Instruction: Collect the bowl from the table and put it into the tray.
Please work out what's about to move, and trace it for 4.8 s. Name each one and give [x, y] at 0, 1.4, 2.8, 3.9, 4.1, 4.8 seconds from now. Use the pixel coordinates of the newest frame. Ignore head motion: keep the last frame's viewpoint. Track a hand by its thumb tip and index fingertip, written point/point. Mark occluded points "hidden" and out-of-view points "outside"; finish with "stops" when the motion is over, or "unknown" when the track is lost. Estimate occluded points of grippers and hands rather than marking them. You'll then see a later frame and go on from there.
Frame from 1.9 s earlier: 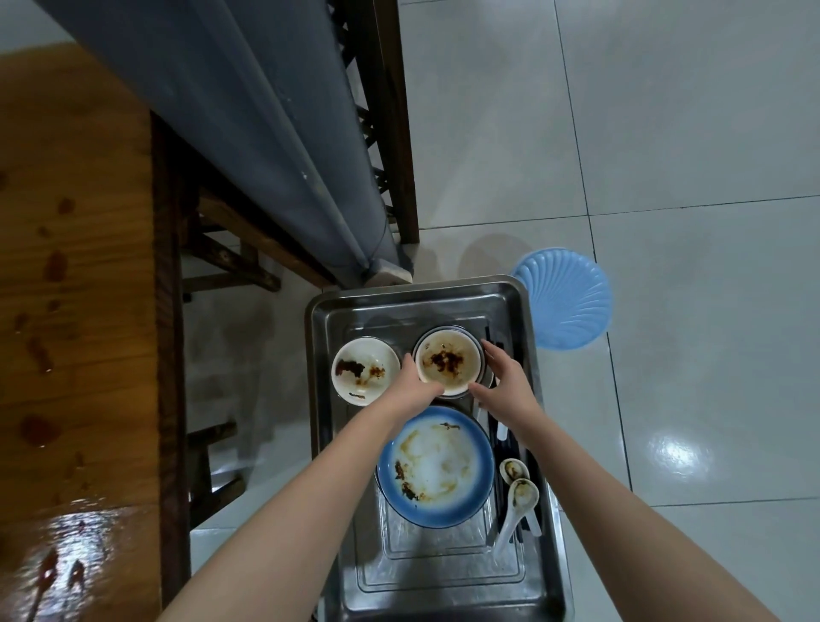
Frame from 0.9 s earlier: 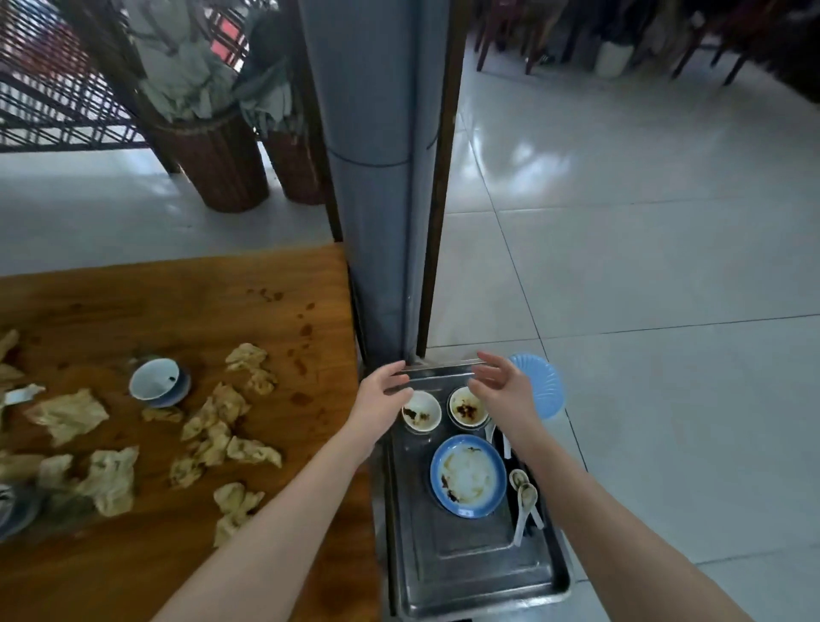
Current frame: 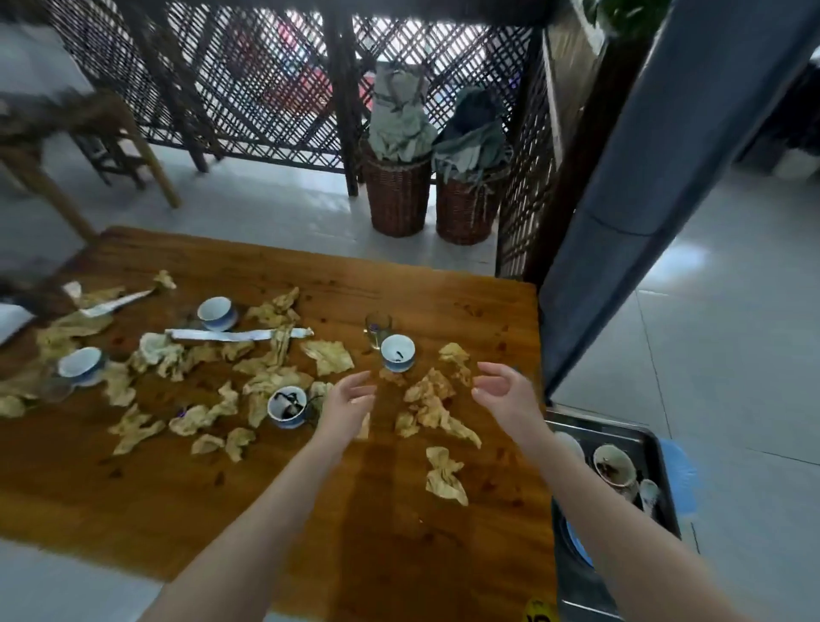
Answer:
blue-and-white cup with dark tea dregs: [288, 407] [284, 402] [419, 459] [583, 603] [556, 592] [546, 577]
blue-and-white cup with tea leaves: [398, 353] [392, 370] [601, 533] [661, 621] [615, 612] [584, 586]
left hand: [372, 395]/[371, 372] [278, 406]/[284, 371] [445, 485]/[409, 444] outside/[575, 583] [574, 619]/[543, 572] [557, 600]/[526, 551]
right hand: [471, 390]/[476, 364] [367, 386]/[397, 356] [567, 557]/[611, 514] outside/[665, 602] outside/[619, 595] [571, 605]/[596, 580]

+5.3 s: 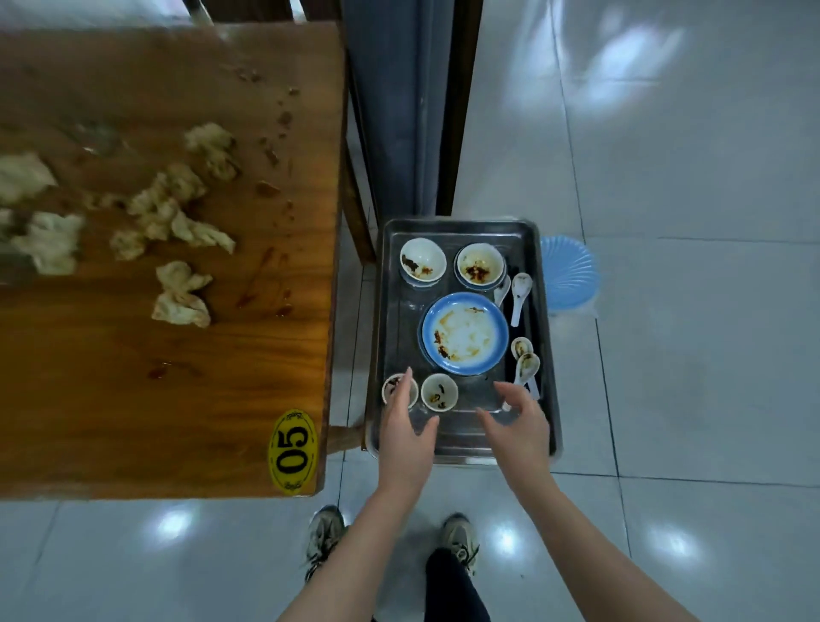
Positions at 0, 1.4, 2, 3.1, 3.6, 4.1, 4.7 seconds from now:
left hand: [436, 420]/[408, 368] outside outside outside outside outside outside
right hand: [475, 411]/[492, 384] outside outside outside outside outside outside/[60, 553]

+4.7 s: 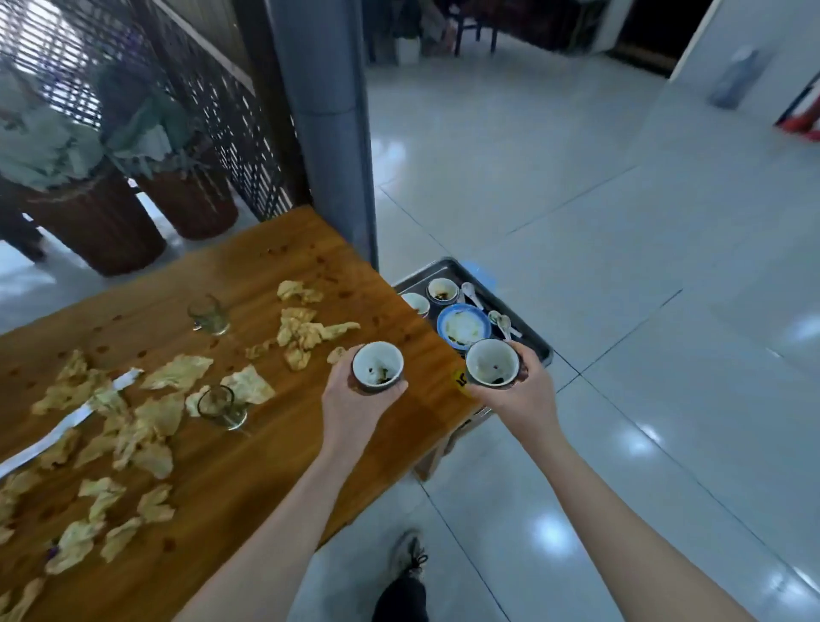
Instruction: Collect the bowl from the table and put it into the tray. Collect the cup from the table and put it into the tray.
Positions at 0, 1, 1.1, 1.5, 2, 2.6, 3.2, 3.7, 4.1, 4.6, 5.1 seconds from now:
blue-and-white cup with brown residue: [378, 365] [489, 267] [491, 269] [507, 316] [482, 389] [473, 396] [478, 392] [478, 392] hidden hidden hidden
blue-and-white cup with light residue: [492, 364] [553, 256] [549, 254] [533, 295] [509, 365] [493, 378] [505, 369] [505, 369] hidden hidden hidden
left hand: [406, 385]/[369, 351] [507, 284]/[484, 255] [512, 283]/[485, 260] [529, 321]/[495, 310] [499, 391]/[470, 386] [488, 403]/[457, 396] [505, 346]/[484, 333] [428, 289]/[408, 276] [272, 416]/[241, 402] outside outside
right hand: [464, 389]/[498, 344] [535, 278]/[551, 251] [535, 275]/[545, 250] [531, 315]/[525, 290] [511, 384]/[504, 359] [493, 397]/[489, 369] [515, 331]/[503, 316] [464, 259]/[448, 247] [349, 331]/[329, 325] [124, 505]/[91, 509] outside

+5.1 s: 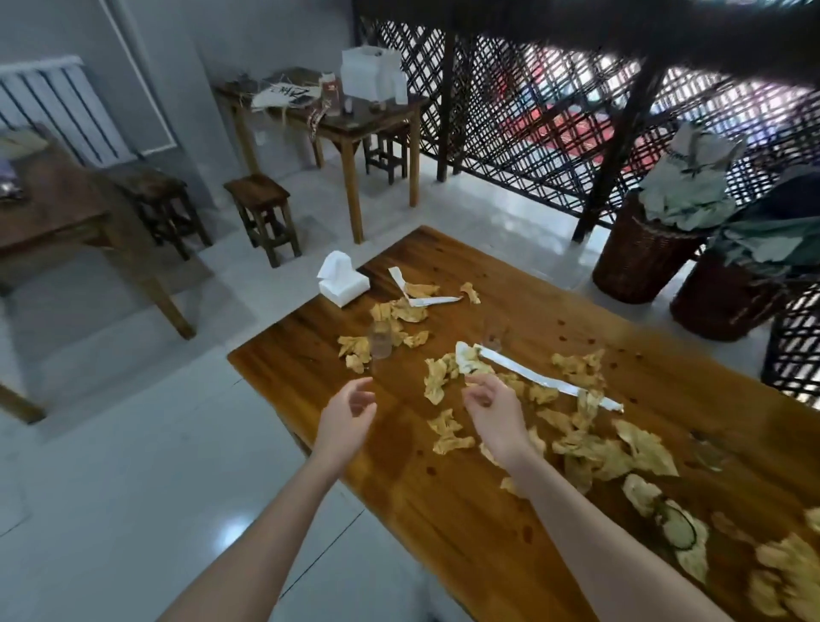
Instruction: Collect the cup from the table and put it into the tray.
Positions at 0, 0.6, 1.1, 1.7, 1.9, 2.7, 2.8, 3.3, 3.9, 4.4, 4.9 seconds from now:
clear drinking glass: [381, 340] [377, 338] [390, 332] [397, 306] [396, 304] [473, 335] [488, 351] [591, 518] outside outside outside
clear drinking glass: [493, 333] [493, 333] [493, 333] [497, 334] [497, 330] [556, 383] [574, 409] outside outside hidden hidden
left hand: [375, 400]/[372, 377] [379, 347]/[369, 318] [398, 338]/[393, 309] [412, 310]/[403, 288] [411, 309]/[402, 287] [472, 351]/[481, 319] [487, 367]/[497, 333] [598, 566]/[618, 507] outside outside outside
right hand: [468, 394]/[461, 375] [441, 339]/[443, 327] [481, 346]/[487, 337] [472, 332]/[509, 330] [477, 324]/[504, 323] [526, 368]/[569, 379] [541, 391]/[590, 406] outside outside unknown

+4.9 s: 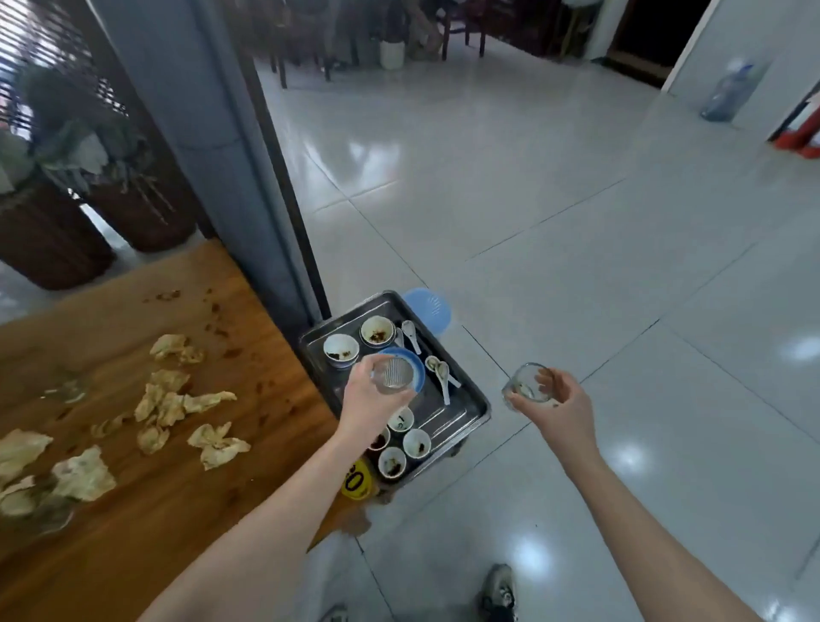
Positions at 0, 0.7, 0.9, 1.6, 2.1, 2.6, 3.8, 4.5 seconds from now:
clear drinking glass: [392, 375] [407, 368] [410, 374] [414, 399] [427, 400] [426, 400] hidden hidden
clear drinking glass: [530, 386] [492, 343] [473, 346] [439, 385] [445, 388] [443, 388] hidden hidden
left hand: [414, 393]/[393, 359] [431, 371]/[403, 352] [429, 378]/[404, 361] [428, 405]/[407, 386] [438, 406]/[417, 387] [436, 408]/[411, 388] [204, 458]/[155, 458] outside
right hand: [507, 399]/[533, 375] [482, 361]/[488, 335] [466, 365]/[471, 338] [438, 400]/[437, 381] [448, 402]/[439, 384] [459, 390]/[448, 370] [307, 367]/[280, 341] [134, 502]/[117, 465]

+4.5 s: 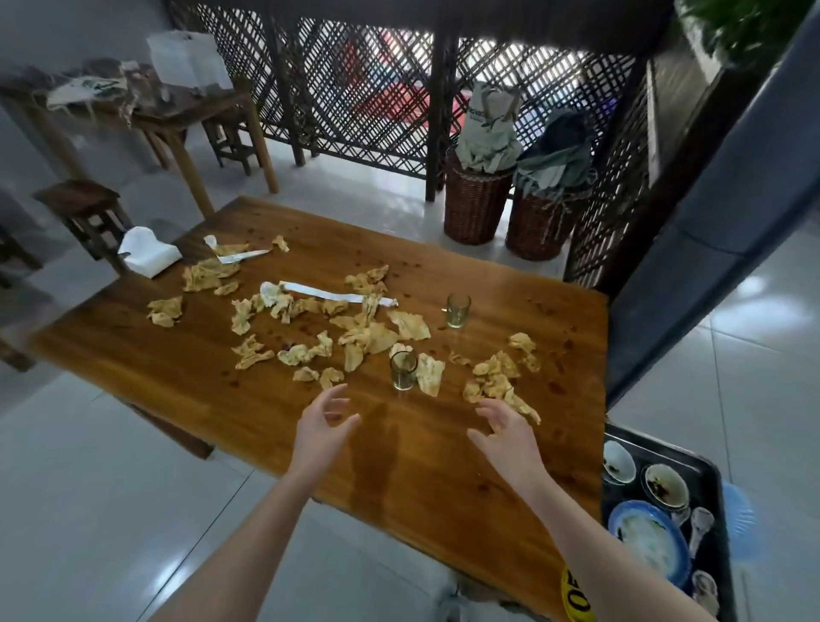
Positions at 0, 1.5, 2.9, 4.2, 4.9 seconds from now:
green-tinted drinking glass: [456, 310] [457, 311] [571, 467] [719, 606] outside
green-tinted drinking glass: [404, 369] [487, 353] [660, 564] outside outside
left hand: [360, 413]/[347, 383] [443, 314]/[448, 295] [589, 506]/[593, 458] outside/[755, 599] outside
right hand: [468, 432]/[476, 400] [463, 351]/[490, 338] [625, 565]/[667, 551] outside outside

